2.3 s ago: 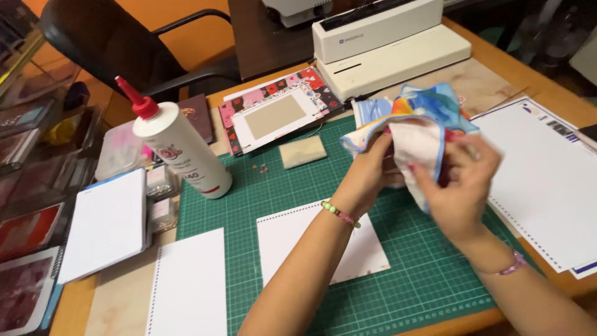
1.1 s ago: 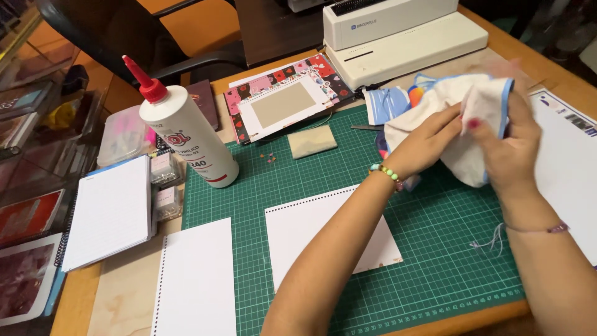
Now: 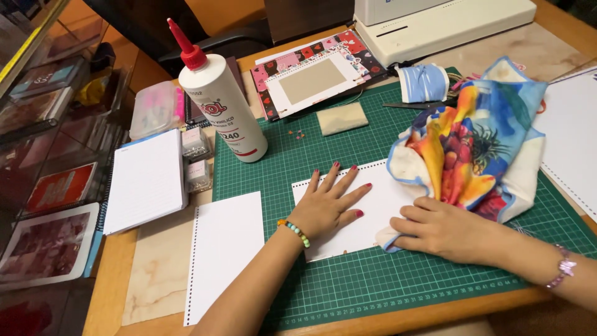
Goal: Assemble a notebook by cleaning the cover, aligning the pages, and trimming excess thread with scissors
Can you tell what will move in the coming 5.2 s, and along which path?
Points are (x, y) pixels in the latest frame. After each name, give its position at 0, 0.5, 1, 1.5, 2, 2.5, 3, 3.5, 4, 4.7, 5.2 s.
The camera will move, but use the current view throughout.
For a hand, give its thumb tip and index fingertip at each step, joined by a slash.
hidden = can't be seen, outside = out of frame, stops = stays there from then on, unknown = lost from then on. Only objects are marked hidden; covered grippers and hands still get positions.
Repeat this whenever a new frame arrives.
colorful printed cloth with white back: (466, 149) (480, 147) (481, 140) (486, 141) (488, 146) (465, 155) (478, 151) (456, 174) (420, 191) (432, 192) (410, 187)
left hand: (360, 214)/(369, 185) (359, 215)/(369, 187) (361, 214)/(370, 186) (362, 215)/(370, 185) (362, 214)/(367, 182) (362, 214)/(367, 182) (362, 214)/(367, 182) (364, 213)/(369, 182) (355, 207)/(357, 189) (363, 211)/(362, 181) (395, 276)/(367, 235)
right hand: (409, 239)/(403, 238) (453, 232)/(440, 232) (454, 203)/(427, 211) (457, 204)/(422, 205) (488, 230)/(457, 242) (397, 243)/(391, 243) (437, 232)/(426, 237) (379, 251)/(377, 248) (335, 259)/(336, 256) (403, 212)/(392, 204) (344, 237)/(334, 239)

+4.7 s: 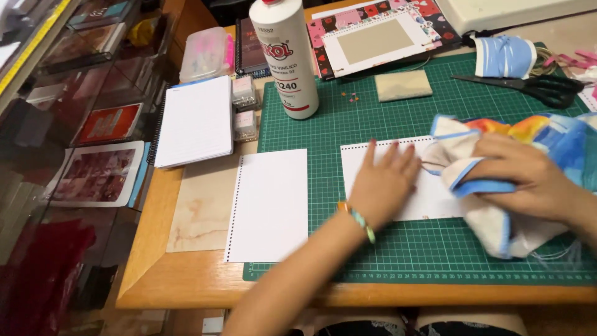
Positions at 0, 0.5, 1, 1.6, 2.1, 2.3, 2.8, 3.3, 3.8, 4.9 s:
colorful printed cloth with white back: (513, 173) (480, 167) (461, 166) (460, 159) (464, 159) (466, 160) (479, 162) (543, 124) (585, 66) (577, 104)
left hand: (415, 187)/(419, 156) (448, 253)/(420, 210) (452, 260)/(420, 210) (452, 258)/(420, 212) (451, 258)/(418, 210) (450, 257)/(419, 212) (420, 220)/(422, 224) (541, 166)/(487, 163) outside/(554, 69) (545, 50)/(507, 72)
right hand: (472, 189)/(460, 180) (393, 208)/(382, 209) (383, 206)/(373, 205) (372, 194)/(368, 192) (390, 201)/(381, 200) (405, 167)/(386, 171) (469, 130)/(468, 100) (575, 69)/(583, 33) outside outside/(586, 60)

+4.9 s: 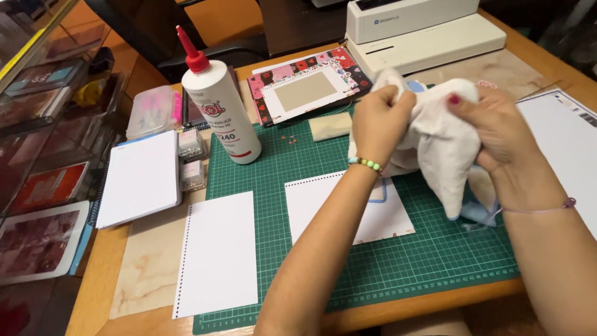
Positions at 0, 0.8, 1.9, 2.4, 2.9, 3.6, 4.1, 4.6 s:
colorful printed cloth with white back: (438, 135) (449, 132) (476, 161) (483, 160) (468, 163) (445, 173) (457, 180) (453, 180)
floral notebook cover with white back: (348, 207) (348, 207) (348, 207) (341, 189) (329, 127) (322, 121) (364, 128) (360, 120)
left hand: (407, 98)/(386, 116) (325, 196)/(326, 197) (270, 196)/(268, 186) (300, 192)/(298, 180) (292, 158)/(304, 146) (279, 164)/(290, 148) (324, 170)/(328, 160) (343, 186)/(339, 176)
right hand: (447, 101)/(438, 103) (491, 90)/(485, 71) (397, 181)/(384, 166) (418, 158)/(417, 147) (381, 170)/(375, 160) (386, 196)/(375, 189) (391, 149)/(388, 143) (400, 151)/(400, 151)

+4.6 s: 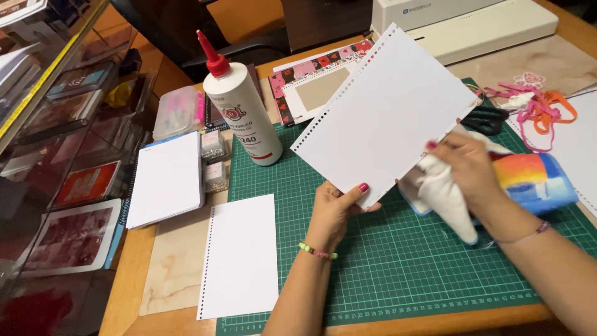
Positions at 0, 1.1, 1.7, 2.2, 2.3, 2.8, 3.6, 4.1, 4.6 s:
floral notebook cover with white back: (385, 117) (372, 120) (374, 103) (366, 124) (363, 121) (360, 130) (359, 142) (367, 141) (366, 140)
left hand: (366, 187)/(362, 176) (332, 180)/(329, 167) (325, 170)/(330, 155) (314, 166)/(319, 163) (310, 163)/(312, 178) (294, 164)/(303, 173) (281, 164)/(288, 171) (322, 173)/(303, 152) (298, 164)/(297, 186)
right hand: (429, 150)/(429, 150) (455, 133)/(441, 133) (452, 136)/(439, 135) (445, 142)/(435, 152) (444, 142)/(434, 153) (438, 148)/(429, 153) (437, 150)/(429, 159) (445, 140)/(436, 149) (443, 141)/(434, 150)

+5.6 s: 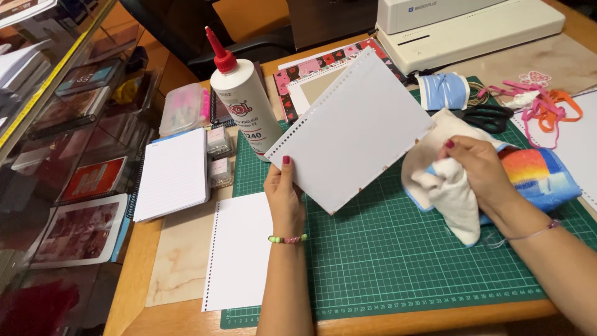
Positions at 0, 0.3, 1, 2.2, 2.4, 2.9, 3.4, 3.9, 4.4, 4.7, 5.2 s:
colorful printed cloth with white back: (485, 175) (484, 175) (496, 186) stops
floral notebook cover with white back: (352, 131) (356, 133) (389, 145) (407, 135) (405, 131) (408, 126) (410, 134) (413, 121) (409, 121) stops
left hand: (286, 159)/(292, 151) (292, 162)/(299, 159) (385, 189)/(383, 182) (367, 184)/(357, 169) (379, 191)/(365, 172) (380, 196)/(378, 184) (378, 201)/(380, 191) (365, 184)/(360, 184) (353, 175)/(353, 184) (352, 174)/(353, 182) (350, 172)/(341, 169)
right hand: (445, 144)/(442, 159) (476, 132)/(439, 165) (491, 148)/(428, 149) (456, 140)/(450, 142) (452, 143)/(445, 143) (456, 142)/(449, 138) (460, 143)/(452, 141) (459, 144)/(455, 151) (455, 145)/(457, 158) (454, 145)/(452, 153) (454, 142)/(452, 148)

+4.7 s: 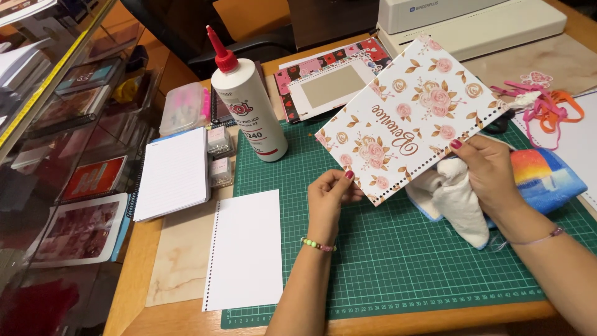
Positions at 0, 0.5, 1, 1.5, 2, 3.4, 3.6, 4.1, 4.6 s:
colorful printed cloth with white back: (494, 187) (493, 186) (507, 187) (502, 173) (499, 173) (489, 163) (487, 173) (490, 182) (486, 183)
floral notebook cover with white back: (410, 119) (407, 122) (406, 154) (397, 213) (394, 213) (408, 250) (368, 219) (374, 139) (353, 148)
left hand: (351, 174)/(353, 182) (350, 172)/(341, 169) (342, 177)/(337, 152) (350, 177)/(347, 166) (341, 168)/(342, 171) (395, 214)/(401, 186) (401, 209)/(415, 241) (404, 221)/(407, 190) (382, 178)/(375, 162)
right hand: (454, 146)/(453, 153) (454, 142)/(452, 149) (460, 144)/(447, 145) (439, 186)/(423, 188) (437, 188)/(426, 193) (440, 191)/(416, 181) (430, 169)/(423, 170) (447, 151)/(442, 138) (429, 156)/(420, 152)

